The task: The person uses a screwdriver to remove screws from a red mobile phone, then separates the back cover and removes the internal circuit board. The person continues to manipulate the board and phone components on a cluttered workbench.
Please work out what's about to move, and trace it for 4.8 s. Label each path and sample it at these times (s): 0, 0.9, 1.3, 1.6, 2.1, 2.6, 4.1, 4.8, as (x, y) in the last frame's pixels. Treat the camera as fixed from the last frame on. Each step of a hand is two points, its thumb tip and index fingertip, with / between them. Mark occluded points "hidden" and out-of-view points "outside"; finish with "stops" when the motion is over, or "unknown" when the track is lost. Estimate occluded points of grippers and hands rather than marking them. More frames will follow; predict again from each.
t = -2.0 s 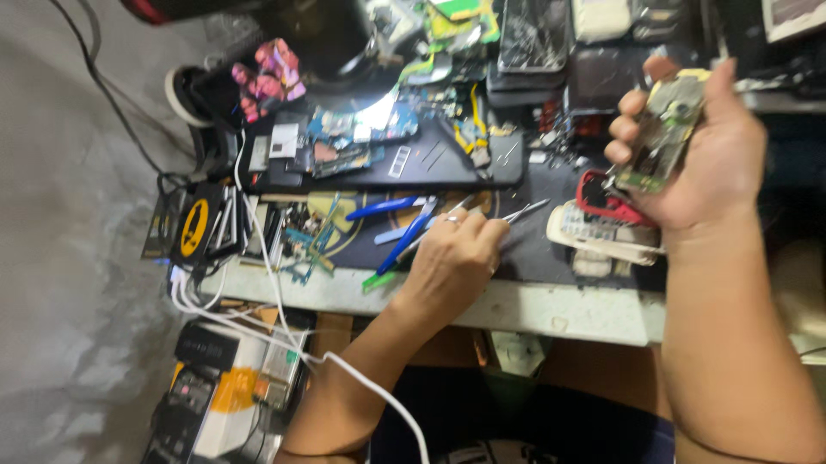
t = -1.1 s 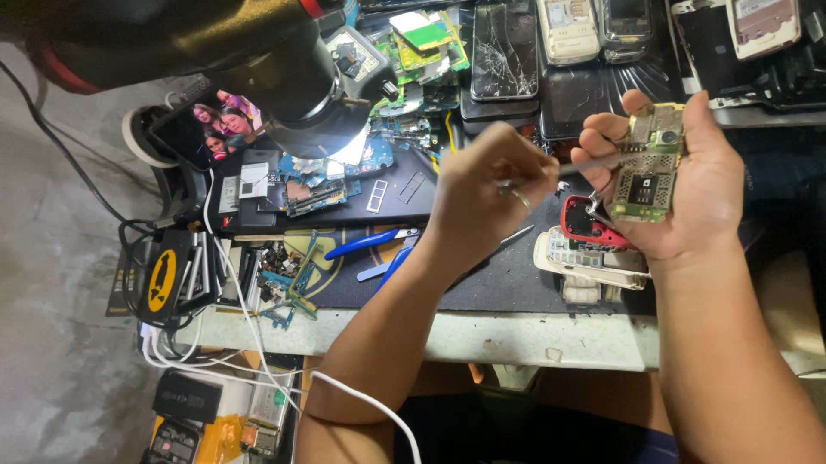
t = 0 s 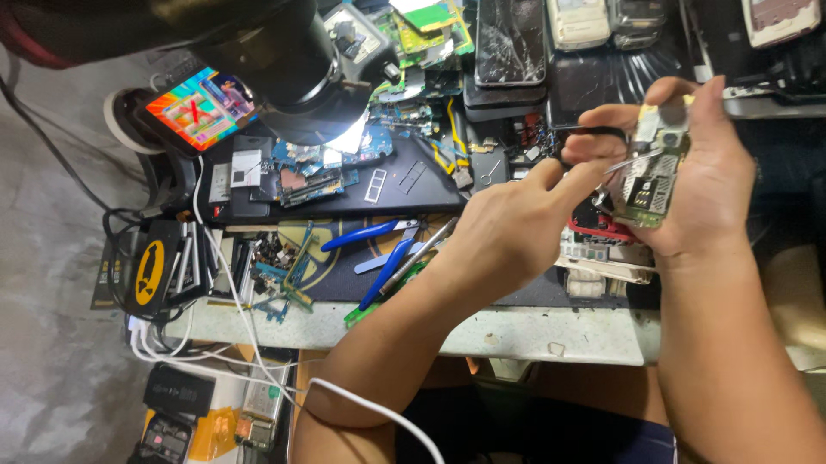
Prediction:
green phone circuit board: (656, 162) (646, 161) (653, 161) (635, 164) (652, 167) (634, 175) (667, 171) (641, 184)
flat metal pry tool: (617, 166) (627, 164) (623, 161) (617, 162) (635, 159) (623, 162) (626, 165) (577, 134)
left hand: (558, 215)/(608, 164) (567, 225)/(622, 165) (567, 226)/(616, 165) (567, 221)/(611, 163) (576, 220)/(628, 163) (586, 207)/(620, 165) (621, 200)/(603, 176) (589, 170)/(581, 154)
right hand: (727, 87)/(660, 115) (721, 86)/(651, 122) (715, 88)/(659, 117) (708, 88)/(647, 119) (704, 93)/(655, 123) (685, 95)/(644, 132) (740, 132)/(674, 140) (613, 153)/(627, 122)

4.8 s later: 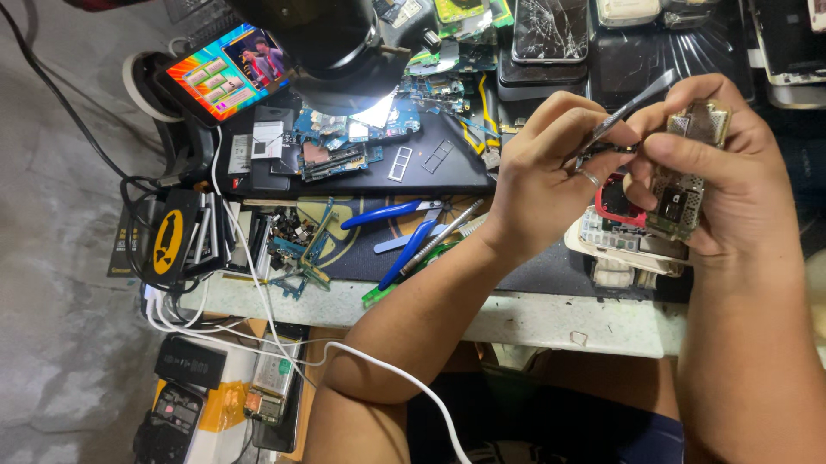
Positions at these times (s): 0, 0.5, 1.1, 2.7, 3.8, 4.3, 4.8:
green phone circuit board: (685, 171) (690, 165) (682, 165) (690, 158) (656, 131) (702, 80) outside
flat metal pry tool: (619, 116) (592, 110) (601, 92) (547, 172) (617, 124) (614, 196) (617, 202)
small square camera module: hidden (622, 145) (599, 129) hidden hidden hidden hidden
left hand: (629, 155)/(623, 137) (622, 158)/(616, 122) (608, 138)/(604, 113) (510, 200)/(490, 196) (629, 167)/(620, 170) (628, 155)/(629, 138) (585, 141)/(598, 108)
right hand: (657, 137)/(676, 104) (768, 77)/(686, 117) (739, 86)/(676, 120) (751, 91)/(712, 91) (691, 97)/(705, 79) (752, 55)/(763, 36) (555, 19)/(555, 11)

